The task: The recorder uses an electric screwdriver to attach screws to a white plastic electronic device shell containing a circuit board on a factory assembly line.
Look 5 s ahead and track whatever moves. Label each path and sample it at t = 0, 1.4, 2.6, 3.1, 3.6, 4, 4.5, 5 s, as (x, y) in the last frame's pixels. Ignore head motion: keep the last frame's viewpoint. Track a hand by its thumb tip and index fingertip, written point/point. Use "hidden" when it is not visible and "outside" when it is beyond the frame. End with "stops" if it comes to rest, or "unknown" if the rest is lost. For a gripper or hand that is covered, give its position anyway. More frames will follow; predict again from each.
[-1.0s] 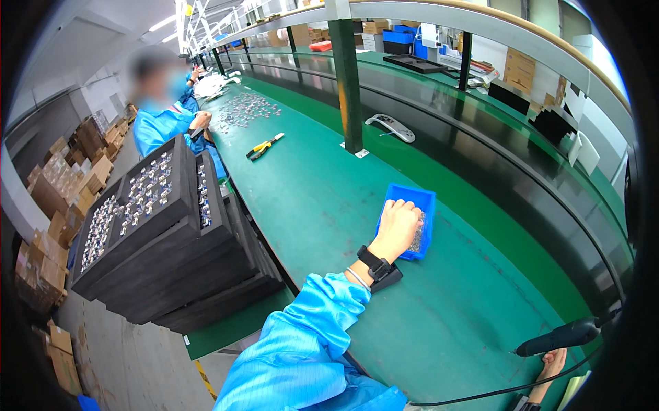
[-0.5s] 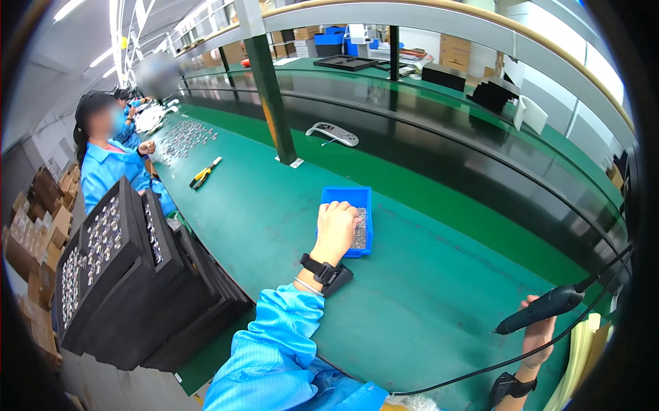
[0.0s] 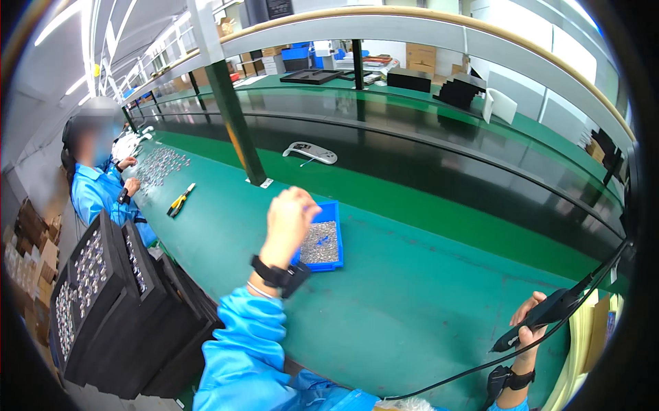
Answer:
white plastic shell with circuit board: (311, 152) (419, 227) (429, 354) stops
black electric screwdriver: (540, 317) (565, 305) (501, 324) (487, 325) (475, 321) (472, 324) (473, 321) (477, 347)
left hand: (316, 210)/(312, 208) (396, 237)/(395, 234) (403, 378)/(402, 377) (406, 378)/(403, 378) (408, 376)/(402, 381) (409, 377)/(400, 384) (410, 377)/(402, 383) (419, 373)/(421, 368)
right hand: (522, 328)/(536, 289) (549, 313)/(552, 297) (528, 371)/(516, 313) (527, 365)/(514, 310) (504, 376)/(500, 316) (508, 371)/(503, 315) (505, 372)/(499, 313) (521, 382)/(520, 329)

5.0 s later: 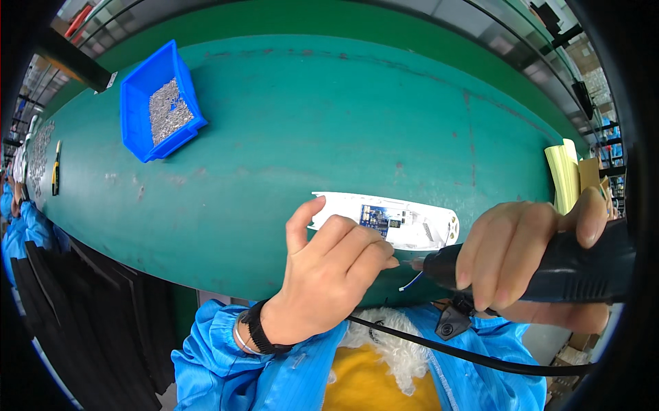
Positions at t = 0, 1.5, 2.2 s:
black electric screwdriver: (535, 267) (473, 237) (469, 257)
left hand: (381, 258)/(380, 253) (369, 277)/(362, 276) (347, 249)/(348, 219)
right hand: (588, 327)/(591, 203) (533, 328)/(483, 149) (508, 353)/(479, 174)

